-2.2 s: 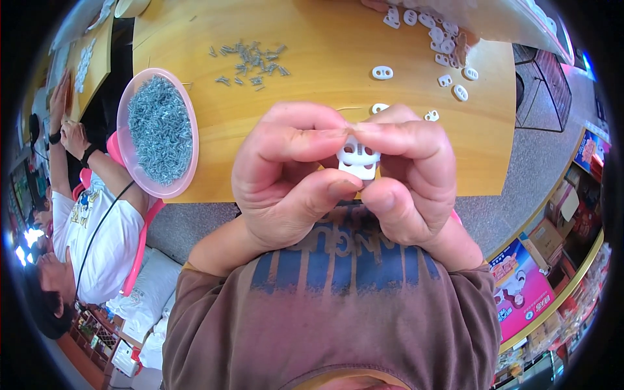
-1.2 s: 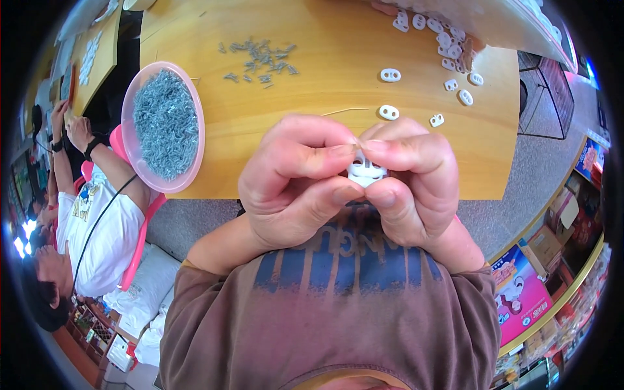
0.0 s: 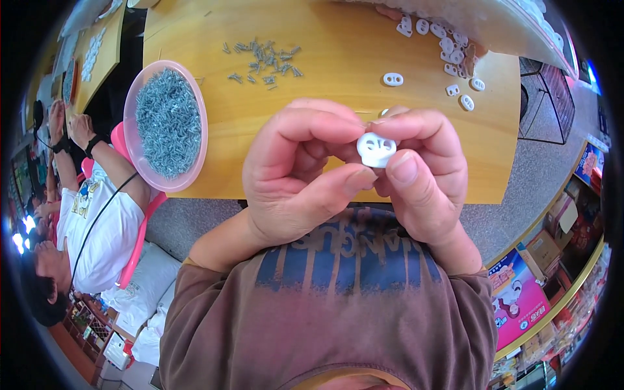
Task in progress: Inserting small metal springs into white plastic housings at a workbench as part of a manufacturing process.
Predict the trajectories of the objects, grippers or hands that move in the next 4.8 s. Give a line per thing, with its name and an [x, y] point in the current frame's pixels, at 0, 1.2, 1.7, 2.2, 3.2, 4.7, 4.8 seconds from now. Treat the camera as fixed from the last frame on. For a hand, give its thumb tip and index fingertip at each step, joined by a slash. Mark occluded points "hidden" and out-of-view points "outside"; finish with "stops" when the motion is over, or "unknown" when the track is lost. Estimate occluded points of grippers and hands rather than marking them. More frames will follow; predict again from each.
white assembled cord lock: [375, 150] [369, 154] [363, 168] [371, 169] outside hidden hidden
white oval plastic housing: [393, 79] [393, 79] [393, 79] [393, 79] [393, 79] [442, 81] [444, 80]
left hand: [363, 182]/[352, 130] [364, 181]/[354, 125] [357, 191]/[352, 136] [362, 200]/[360, 138] outside [423, 86]/[423, 66] [423, 85]/[423, 68]
right hand: [402, 165]/[385, 127] [388, 166]/[382, 136] [383, 178]/[377, 150] [405, 177]/[392, 146] [387, 105]/[388, 93] [348, 203]/[366, 190] [350, 202]/[368, 191]

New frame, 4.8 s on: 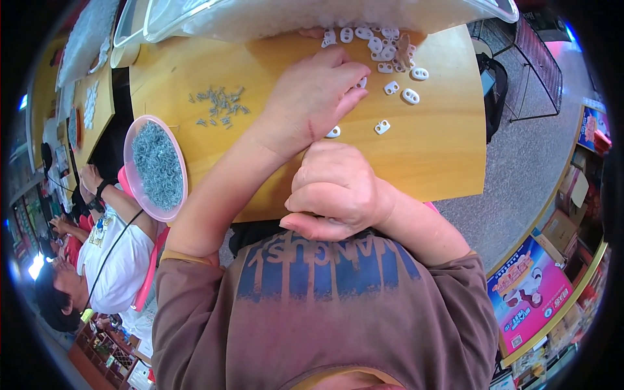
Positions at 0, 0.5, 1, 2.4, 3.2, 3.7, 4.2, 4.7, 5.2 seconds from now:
white oval plastic housing: [362, 83] [312, 82] [331, 132] [439, 89] [448, 87] [373, 107] [310, 148] [301, 143] [292, 139]
white two-hole plastic insert: [382, 127] [382, 127] [382, 127] [382, 127] [348, 125] [316, 125] [284, 154] [283, 146] [249, 170]
white oval plastic housing: [333, 132] [333, 132] hidden [330, 119] [338, 112] [344, 108] stops
left hand: [360, 92]/[358, 75] [308, 94]/[303, 75] [320, 140]/[315, 125] [327, 126]/[323, 119] [369, 134]/[367, 128] [310, 114]/[316, 97] [270, 139]/[278, 119] [268, 147]/[286, 135] [249, 175]/[256, 166]
right hand: [291, 215]/[303, 203] [339, 168]/[337, 148] [342, 146]/[327, 119] [444, 101]/[441, 79] [455, 97]/[451, 79] [393, 113]/[382, 93] [309, 168]/[303, 132] [301, 160]/[306, 142] [303, 115]/[293, 125]

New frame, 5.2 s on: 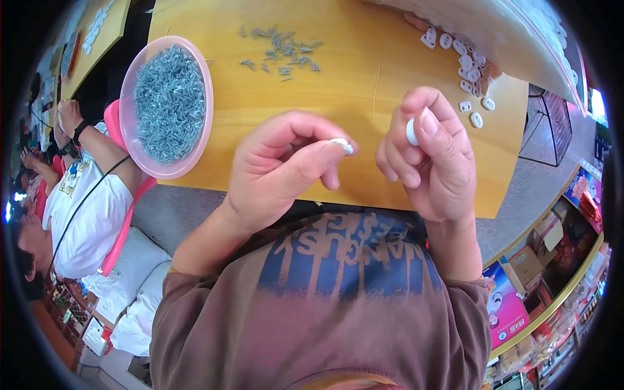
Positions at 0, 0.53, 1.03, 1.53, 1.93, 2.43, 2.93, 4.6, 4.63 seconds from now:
white oval plastic housing: [412, 132] [362, 105] [323, 88] [317, 81] [315, 87] [321, 122] [328, 121] [320, 122] [319, 123]
white two-hole plastic insert: [342, 146] [301, 149] [295, 143] [289, 141] [272, 127] [266, 125] [264, 131] [263, 111] [264, 111]
small metal spring: hidden hidden hidden hidden hidden [280, 134] [283, 134] [278, 116] [276, 115]
left hand: [330, 150]/[340, 142] [289, 150]/[301, 142] [284, 146]/[296, 137] [278, 142]/[290, 134] [263, 131]/[275, 121] [252, 128]/[263, 113] [256, 136]/[262, 119] [249, 114]/[260, 103] [249, 114]/[260, 103]
right hand: [431, 112]/[410, 116] [333, 66]/[337, 72] [300, 87]/[304, 75] [303, 77]/[310, 73] [303, 80]/[312, 77] [281, 136]/[293, 127] [284, 135]/[297, 125] [284, 123]/[288, 115] [283, 126]/[288, 117]

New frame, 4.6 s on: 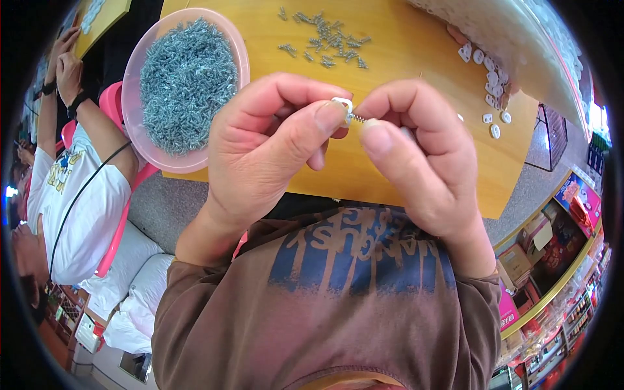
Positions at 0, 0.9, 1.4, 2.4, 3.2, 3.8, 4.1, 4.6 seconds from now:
white oval plastic housing: [408, 135] [414, 136] [420, 131] [431, 122] [435, 129] [433, 134] [432, 132] [439, 133]
white two-hole plastic insert: [342, 110] [357, 110] [347, 107] [387, 124] [402, 120] [413, 127] [415, 125] [422, 136]
small metal spring: [359, 118] [364, 118] [363, 111] [406, 133] [419, 129] hidden hidden hidden
left hand: [327, 112]/[336, 100] [340, 110]/[353, 103] [329, 106]/[342, 99] [380, 125]/[382, 113] [395, 121]/[396, 112] [406, 125]/[405, 117] [407, 125]/[410, 115] [409, 152]/[413, 115]
right hand: [371, 132]/[369, 121] [377, 131]/[373, 127] [396, 119]/[373, 106] [449, 122]/[422, 91] [456, 133]/[426, 96] [439, 152]/[435, 107] [432, 154]/[433, 108] [448, 153]/[438, 107]

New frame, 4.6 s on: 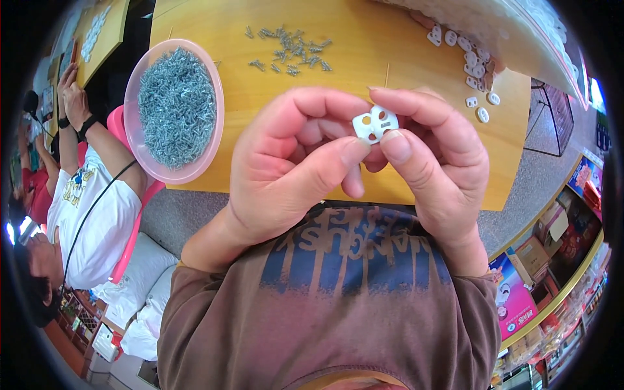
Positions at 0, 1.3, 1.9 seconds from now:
white oval plastic housing: [384, 121] [381, 146] [385, 153]
white two-hole plastic insert: [366, 128] [371, 165] [376, 171]
left hand: [352, 145]/[357, 108] [364, 177]/[367, 124] [367, 181]/[372, 129]
right hand: [396, 140]/[381, 95] [404, 162]/[393, 128] [403, 181]/[395, 140]

